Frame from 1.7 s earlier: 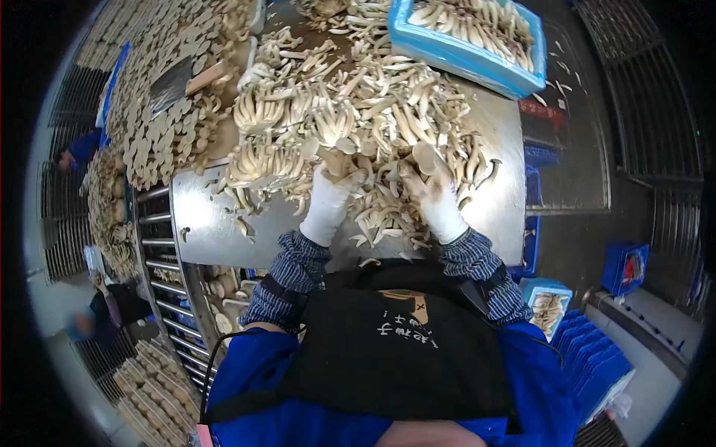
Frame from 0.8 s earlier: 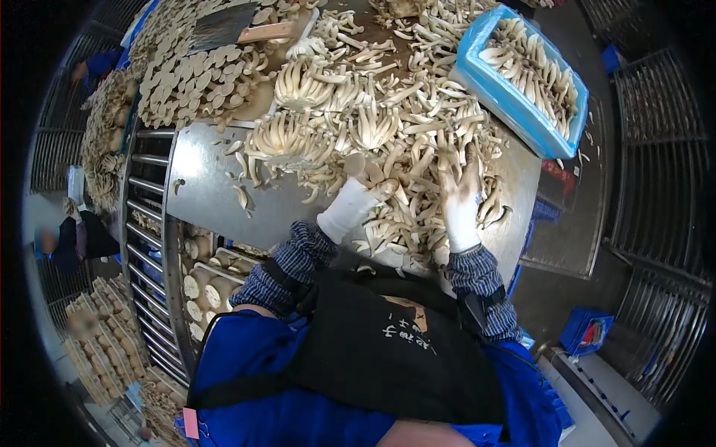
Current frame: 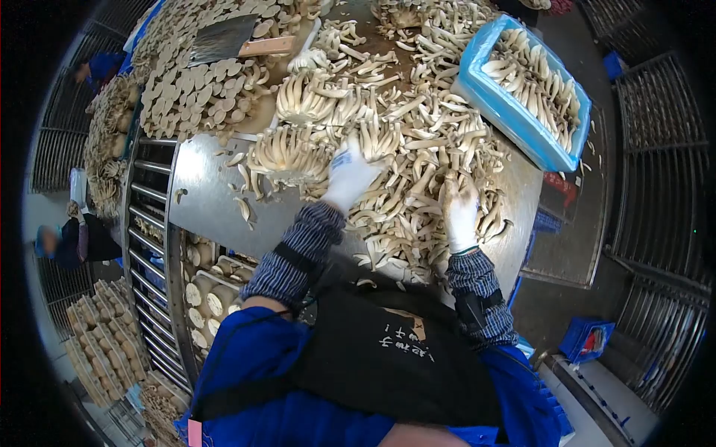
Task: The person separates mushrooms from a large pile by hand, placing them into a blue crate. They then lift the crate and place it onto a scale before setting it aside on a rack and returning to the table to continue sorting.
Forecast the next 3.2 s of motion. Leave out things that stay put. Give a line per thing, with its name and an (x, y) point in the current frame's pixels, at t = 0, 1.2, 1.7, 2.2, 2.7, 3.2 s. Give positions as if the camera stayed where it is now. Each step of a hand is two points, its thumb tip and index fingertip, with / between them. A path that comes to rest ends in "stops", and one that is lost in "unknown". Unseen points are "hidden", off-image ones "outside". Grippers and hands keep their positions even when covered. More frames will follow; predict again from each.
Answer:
medium mushroom cluster: (378, 137) (382, 159) (373, 177) (346, 167) (366, 171) (359, 166)
left hand: (387, 160)/(356, 131) (404, 190)/(381, 148) (395, 197)/(370, 168) (369, 182)/(362, 153) (384, 185)/(389, 179) (378, 187)/(368, 159)
right hand: (451, 180)/(459, 173) (426, 178)/(425, 163) (414, 192)/(422, 165) (438, 174)/(419, 184) (408, 187)/(407, 177) (405, 172)/(424, 144)

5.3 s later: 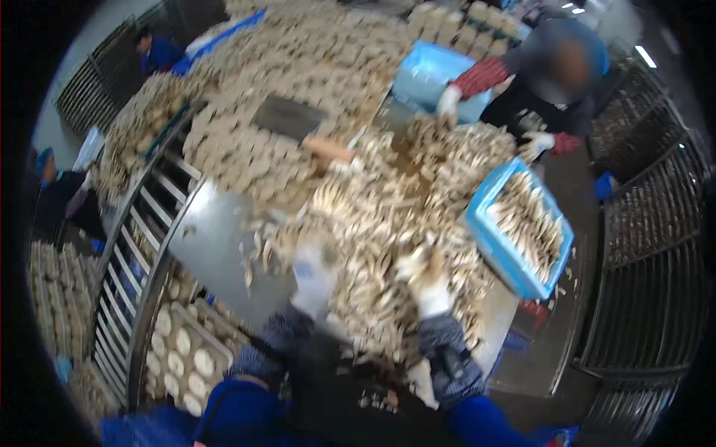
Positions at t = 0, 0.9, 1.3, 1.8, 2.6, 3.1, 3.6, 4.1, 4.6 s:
large mushroom cluster: (308, 240) (337, 266) (347, 251) (333, 237) (378, 251) stops
small white-stemmed mushroom cluster: hidden hidden (372, 309) (387, 316) (387, 316) (392, 343) (399, 327) (385, 324) (379, 319)
left hand: (341, 257)/(324, 237) (333, 289)/(317, 255) (329, 266)/(338, 253) (310, 254)/(320, 243) (379, 289)/(382, 279) (394, 317)/(401, 304) (399, 318)/(400, 303) (385, 317)/(390, 301) (378, 316)/(383, 305)
right hand: (438, 248)/(420, 243) (356, 299)/(352, 289) (367, 312)/(375, 297) (408, 286)/(412, 274) (410, 303)/(406, 298) (407, 317)/(408, 307) (410, 316)/(419, 304) (410, 320)/(410, 311) (397, 319)/(395, 313)

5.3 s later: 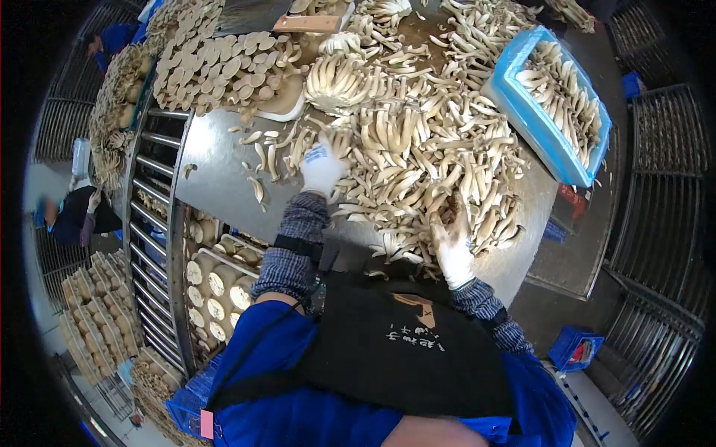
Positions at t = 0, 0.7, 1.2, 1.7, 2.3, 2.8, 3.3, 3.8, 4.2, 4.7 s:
bunch of brown-capped mushrooms: (332, 145) (375, 184) (377, 181) (326, 184) (389, 203) (407, 193) (416, 183) (435, 199) (488, 231) (536, 319)
left hand: (349, 164)/(323, 134) (382, 199)/(362, 171) (391, 197)/(375, 167) (342, 195)/(335, 181) (395, 207)/(374, 177) (417, 201)/(406, 170) (426, 195)/(421, 166) (428, 196)/(422, 171) (460, 233)/(472, 202) (469, 202)/(466, 168)
right hand: (436, 221)/(458, 196) (400, 212)/(404, 187) (402, 216)/(404, 180) (410, 177)/(403, 163) (403, 205)/(404, 180) (436, 199)/(439, 179) (434, 208)/(447, 185) (453, 206)/(452, 182) (479, 233)/(491, 208) (541, 308)/(544, 303)

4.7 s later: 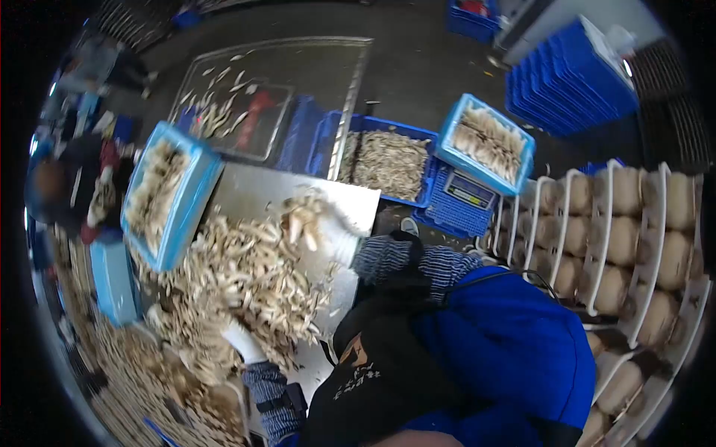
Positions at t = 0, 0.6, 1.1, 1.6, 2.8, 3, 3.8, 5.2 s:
light blue crate of neatly packed mushrooms: (486, 143) (486, 143) (486, 143) (486, 143) (486, 146) (487, 146) (479, 138) (499, 129)
bunch of brown-capped mushrooms: (304, 221) (483, 147) (482, 147) hidden hidden hidden hidden hidden
left hand: (228, 315)/(216, 308) (225, 312)/(207, 302) (228, 312)/(209, 299) (228, 301)/(223, 283) (441, 121)/(441, 130) (459, 121)/(466, 130) (451, 124)/(456, 125) (470, 151)/(471, 144)
right hand: (297, 210)/(293, 206) (477, 144)/(479, 151) (476, 142)/(487, 148) (469, 231)/(471, 235) (512, 187)/(509, 182) (512, 186)/(509, 181) (514, 182)/(513, 178) (525, 135)/(521, 126)

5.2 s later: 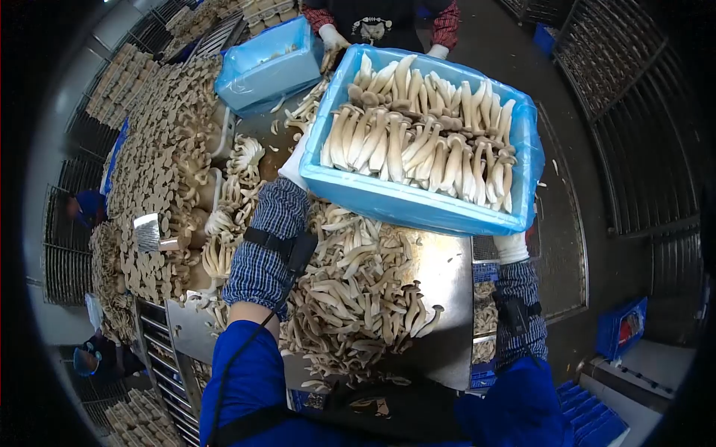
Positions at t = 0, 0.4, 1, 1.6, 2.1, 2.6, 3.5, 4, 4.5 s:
large mushroom cluster: hidden hidden (224, 296) (198, 355) (179, 343) (179, 343) (179, 343) (192, 345) (179, 371)
left hand: (315, 120)/(335, 120) (283, 182)/(291, 183) (261, 285)/(235, 288) (258, 343)/(236, 332) (238, 323)/(253, 318) (290, 352)/(294, 343) (281, 347)/(280, 334) (255, 340)/(250, 329) (253, 338)/(256, 325)
right hand: (502, 197)/(504, 180) (524, 231)/(512, 217) (402, 369)/(395, 364) (265, 344)/(260, 326) (280, 326)/(282, 316) (278, 341)/(278, 327) (279, 304)/(293, 283) (241, 312)/(249, 294) (255, 363)/(242, 343)

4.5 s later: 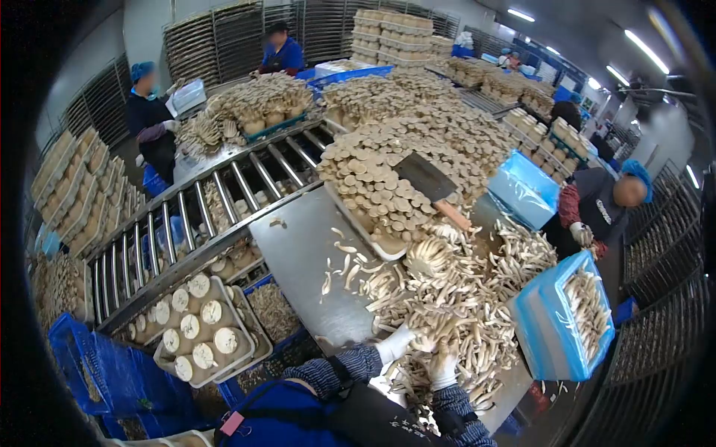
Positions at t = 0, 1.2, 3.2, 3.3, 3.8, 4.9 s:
large mushroom cluster: (434, 326) (450, 316) (477, 306) (479, 302) (469, 295) (453, 294)
left hand: (424, 331)/(427, 324) (432, 319)/(437, 313) (438, 331)/(444, 315) (451, 333)/(455, 302) (442, 320)/(443, 306) (428, 331)/(435, 309)
right hand: (425, 350)/(442, 334) (444, 338)/(447, 329) (457, 328)/(455, 331) (444, 333)/(447, 328) (449, 331)/(458, 323) (438, 332)/(441, 323)

